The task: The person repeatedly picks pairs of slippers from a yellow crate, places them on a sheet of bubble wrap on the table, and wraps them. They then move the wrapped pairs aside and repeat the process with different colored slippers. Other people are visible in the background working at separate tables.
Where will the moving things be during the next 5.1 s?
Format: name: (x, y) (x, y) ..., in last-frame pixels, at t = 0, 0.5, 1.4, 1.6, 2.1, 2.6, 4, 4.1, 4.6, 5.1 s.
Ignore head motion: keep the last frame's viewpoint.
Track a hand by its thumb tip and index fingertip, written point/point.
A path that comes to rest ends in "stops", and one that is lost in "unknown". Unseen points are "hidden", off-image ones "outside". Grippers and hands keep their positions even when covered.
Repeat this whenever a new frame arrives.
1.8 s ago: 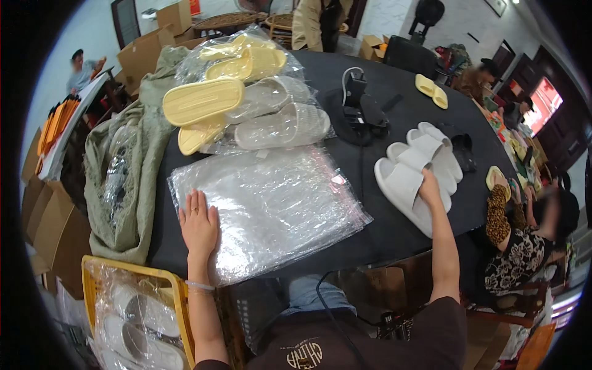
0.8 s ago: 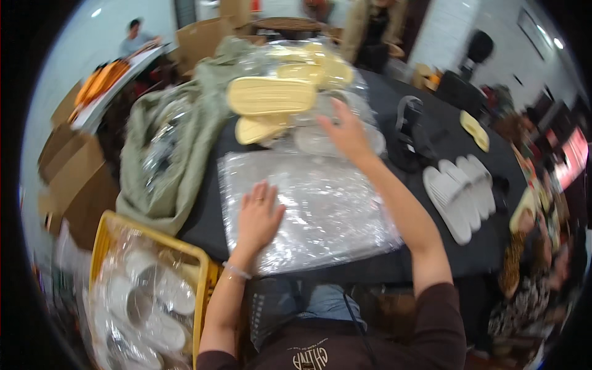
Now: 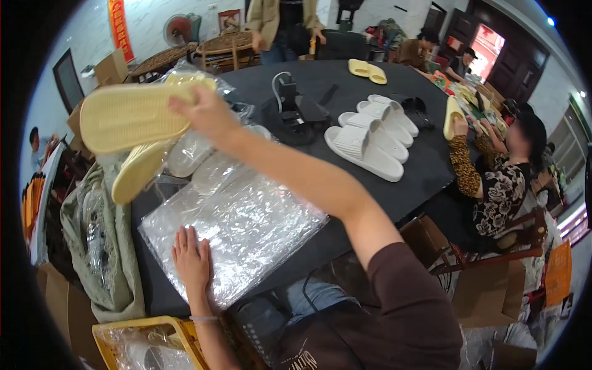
pair of yellow slippers: (141, 131) (168, 103) (236, 238) (251, 203) (241, 244) (357, 183) (361, 146) stops
pair of light grey slippers: (211, 157) (211, 157) (211, 157) (211, 157) (211, 157) (211, 157) (211, 157) (211, 157) (214, 127) (168, 273)
clear plastic bag: (208, 159) (208, 159) (208, 159) (208, 159) (208, 159) (208, 159) (208, 159) (208, 159) (221, 124) (194, 259)
left hand: (205, 243)/(190, 229) (203, 223)/(188, 213) (190, 218)/(182, 210) (188, 218)/(177, 207) (187, 219)/(176, 207) (185, 221)/(175, 210) (187, 220)/(171, 212) (187, 219)/(172, 211) (193, 213)/(177, 203) (133, 232)/(135, 222)
right hand: (168, 102)/(177, 102) (272, 22)/(269, 11) (248, 235)/(234, 221) (256, 202)/(244, 194) (252, 245)/(243, 238) (358, 182)/(354, 175) (195, 181)/(200, 169) (207, 153)/(224, 140) (241, 105)/(249, 108) (210, 221)/(207, 204)

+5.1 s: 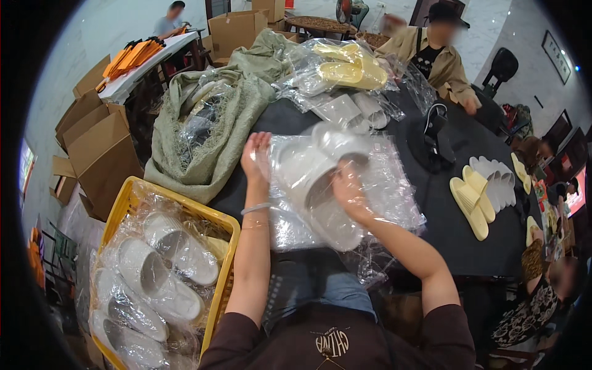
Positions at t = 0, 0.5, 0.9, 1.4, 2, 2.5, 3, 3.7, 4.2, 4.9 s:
pair of light grey slippers: (324, 180) (330, 192) (344, 181) (370, 182) (393, 133) (332, 182) (446, 216) (481, 202) stops
clear plastic bag: (328, 190) (333, 199) (346, 190) (337, 189) (326, 186) (338, 193) (338, 193) (338, 193) (337, 188) (334, 194)
left hand: (250, 137)/(257, 131) (288, 165)/(290, 159) (287, 152)/(283, 150) (258, 160)/(262, 171) (273, 178)/(260, 164) (284, 196)/(279, 178) (281, 193)/(274, 174) (286, 192)/(277, 174) (297, 188)/(284, 172) (288, 228)/(281, 212)
right hand: (334, 175)/(338, 161) (330, 190)/(333, 180) (343, 188)/(341, 179) (371, 189)/(362, 174) (412, 128)/(405, 110) (334, 176)/(337, 171) (448, 209)/(448, 201) (487, 195)/(489, 195) (416, 191)/(409, 183) (306, 344)/(287, 337)

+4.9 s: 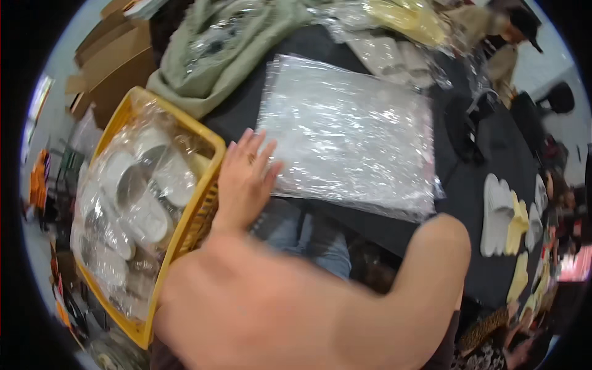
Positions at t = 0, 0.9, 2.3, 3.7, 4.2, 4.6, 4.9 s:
pair of light grey slippers: (150, 180) (150, 180) (284, 31) (360, 136) (341, 138) (351, 122) (449, 152)
clear plastic bag: (150, 177) (161, 172) (281, 27) (350, 135) (341, 138) (337, 119) (359, 131)
left hand: (278, 163)/(274, 142) (125, 139)/(117, 148) outside (249, 92)/(249, 97) (263, 103)/(262, 112) (253, 83)/(253, 96) (293, 102)/(287, 114)
right hand: (225, 320)/(211, 301) (373, 210)/(362, 207) (420, 192)/(417, 157) (360, 106)/(360, 114) (346, 144)/(350, 116) (377, 118)/(367, 103) (467, 148)/(464, 132)

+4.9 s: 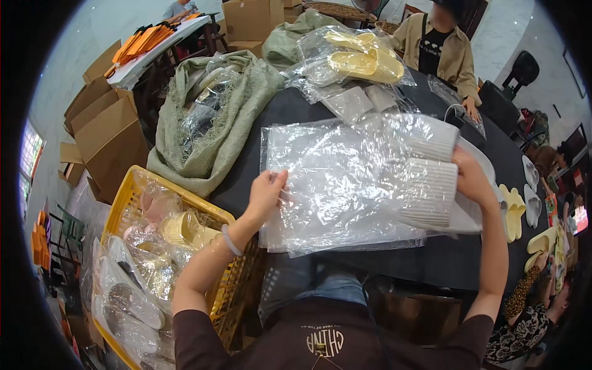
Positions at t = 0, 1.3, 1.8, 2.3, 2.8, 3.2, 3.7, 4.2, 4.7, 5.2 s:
pair of light grey slippers: (430, 176) (462, 191) (276, 193) (342, 191) (437, 203) (463, 230) (485, 210) hidden hidden hidden
pair of light grey slippers: (131, 294) (131, 294) (131, 294) (131, 294) (131, 294) (131, 294) (131, 294) (131, 294) (128, 310) (131, 303)
clear plastic bag: (131, 290) (131, 290) (131, 290) (131, 290) (131, 290) (131, 290) (131, 290) (131, 290) (127, 309) (129, 302)
left hand: (285, 170)/(282, 181) (282, 191)/(271, 165) (282, 216)/(284, 188) (287, 209)/(277, 179) (284, 198)/(278, 179) (307, 207)/(299, 191) (304, 206)/(302, 185) (252, 278)/(234, 251) (97, 309)/(94, 310) (86, 295)/(92, 296)
right hand: (442, 171)/(437, 158) (477, 192)/(478, 179) (271, 172)/(280, 168) (352, 184)/(359, 178) (457, 192)/(459, 187) (475, 224)/(480, 218) (491, 211)/(497, 206) (446, 192)/(445, 181) (445, 191)/(439, 186) (438, 195)/(432, 189)

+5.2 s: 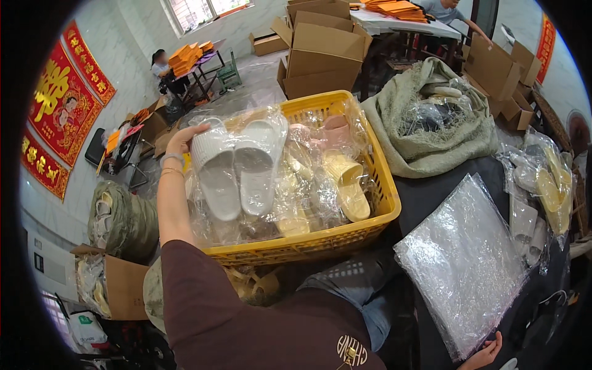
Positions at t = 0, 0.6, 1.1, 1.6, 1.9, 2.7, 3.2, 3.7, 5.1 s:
pair of light grey slippers: (238, 166) (324, 97) (499, 241) (467, 267) (467, 267) (465, 261) (466, 254) (466, 271) (509, 277)
clear plastic bag: (238, 165) (330, 96) (500, 242) (470, 269) (470, 269) (470, 266) (472, 264) (472, 269) (459, 251)
left hand: (205, 122)/(208, 128) outside (457, 183)/(461, 185) (428, 229)/(432, 208) (423, 236)/(427, 216) (424, 237)/(427, 219) (420, 229)/(431, 221) (422, 249)/(433, 239) (443, 252)/(447, 224)
right hand: (497, 341)/(499, 333) (496, 343)/(500, 335) (496, 346)/(499, 339) (495, 337)/(496, 332) (495, 324)/(489, 317) (487, 316)/(485, 303) (471, 260)/(477, 261) (472, 271)/(477, 263) (523, 301)/(518, 311)

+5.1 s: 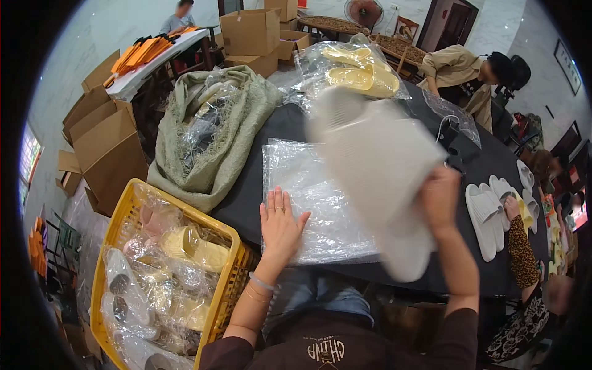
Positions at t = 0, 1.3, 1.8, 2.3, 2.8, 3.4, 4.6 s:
pair of light grey slippers: (379, 176) (367, 191) (369, 187) (425, 190) (469, 233) (485, 219) hidden
clear plastic bag: (319, 202) (331, 199) (337, 200) stops
left hand: (308, 216)/(288, 195) (276, 148)/(270, 150) (319, 185)/(304, 165) (313, 189)/(299, 169) (309, 190)/(296, 169) (310, 189)/(296, 169) (218, 180)/(210, 170)
right hand: (413, 177)/(420, 185) (368, 179)/(378, 183) (372, 179)/(381, 184) (427, 181)/(434, 185) (476, 228)/(482, 227) (490, 205)/(500, 205) (333, 154)/(329, 148)

